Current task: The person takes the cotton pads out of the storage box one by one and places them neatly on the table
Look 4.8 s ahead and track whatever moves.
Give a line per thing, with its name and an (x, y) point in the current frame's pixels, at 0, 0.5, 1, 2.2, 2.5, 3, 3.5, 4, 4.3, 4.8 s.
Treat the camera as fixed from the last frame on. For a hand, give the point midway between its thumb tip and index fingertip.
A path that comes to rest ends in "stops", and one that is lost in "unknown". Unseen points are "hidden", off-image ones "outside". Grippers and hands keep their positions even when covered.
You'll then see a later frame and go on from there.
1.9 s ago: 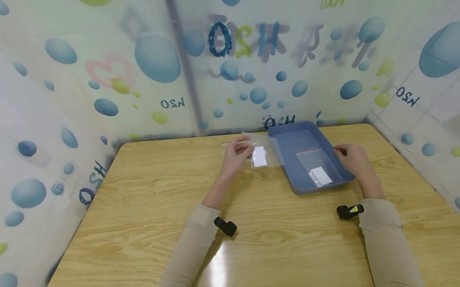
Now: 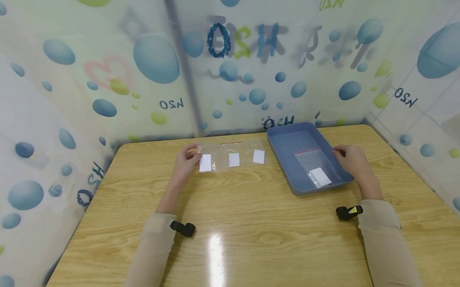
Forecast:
left hand: (196, 150) (189, 154) (190, 155) (189, 151) (195, 148) (212, 146) (231, 147) (246, 147) (256, 146) (276, 149)

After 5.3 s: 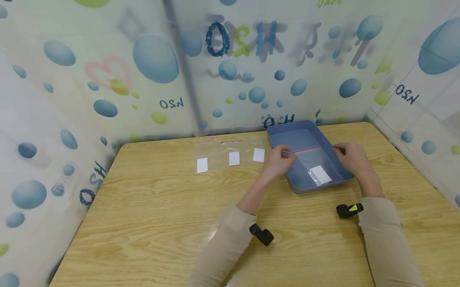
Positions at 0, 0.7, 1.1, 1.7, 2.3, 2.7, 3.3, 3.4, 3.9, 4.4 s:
clear zip bag with cotton pad: (317, 165) (317, 165) (317, 165) (318, 164) (319, 163) (319, 160) (317, 155) (316, 154) (309, 153) (297, 152)
left hand: (291, 153) (302, 157) (301, 159) (309, 161) (310, 162) (310, 158) (304, 151) (303, 150) (294, 148) (282, 147)

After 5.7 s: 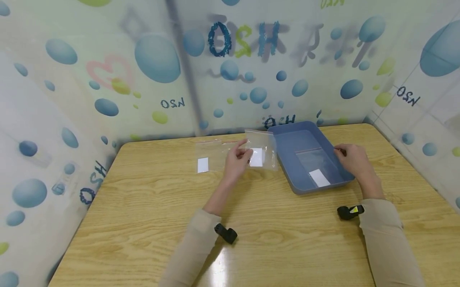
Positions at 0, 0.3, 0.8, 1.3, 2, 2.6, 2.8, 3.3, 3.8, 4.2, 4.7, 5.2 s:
clear zip bag with cotton pad: (261, 151) (254, 149) (237, 147) (221, 148) (200, 150) (189, 154) (185, 154) (181, 156) (182, 157) stops
left hand: (246, 145) (239, 143) (222, 142) (205, 143) (185, 145) (173, 150) (169, 151) (164, 153) (164, 154) (165, 156) (164, 157) (163, 153)

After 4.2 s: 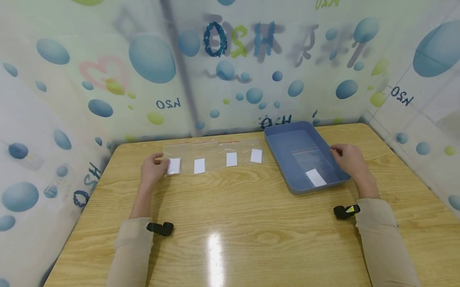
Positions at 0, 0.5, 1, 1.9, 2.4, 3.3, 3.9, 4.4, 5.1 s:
left hand: (161, 157) (160, 158) (159, 154) (182, 149) (195, 146) (227, 142) (253, 144) (269, 147) (287, 152)

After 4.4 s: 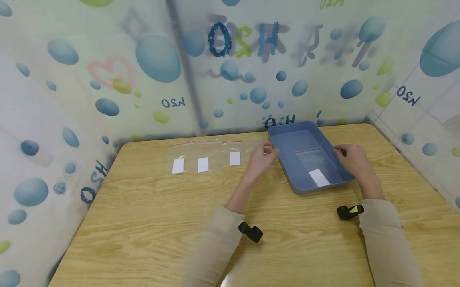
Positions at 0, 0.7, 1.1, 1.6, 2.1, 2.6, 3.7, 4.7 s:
clear zip bag with cotton pad: (316, 167) (316, 167) (316, 167) (316, 167) (317, 167) (318, 166) (322, 163) (308, 161)
left hand: (273, 147) (290, 152) (297, 154) (299, 157) unknown

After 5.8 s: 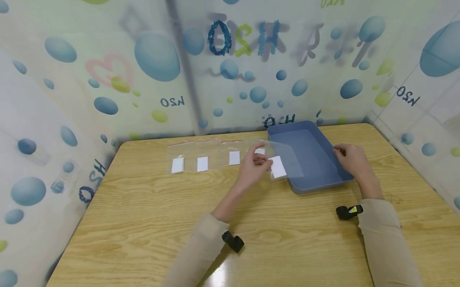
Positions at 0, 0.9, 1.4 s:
clear zip bag with cotton pad: (282, 160) (262, 169) (253, 177)
left hand: (265, 152) (246, 161) (240, 168)

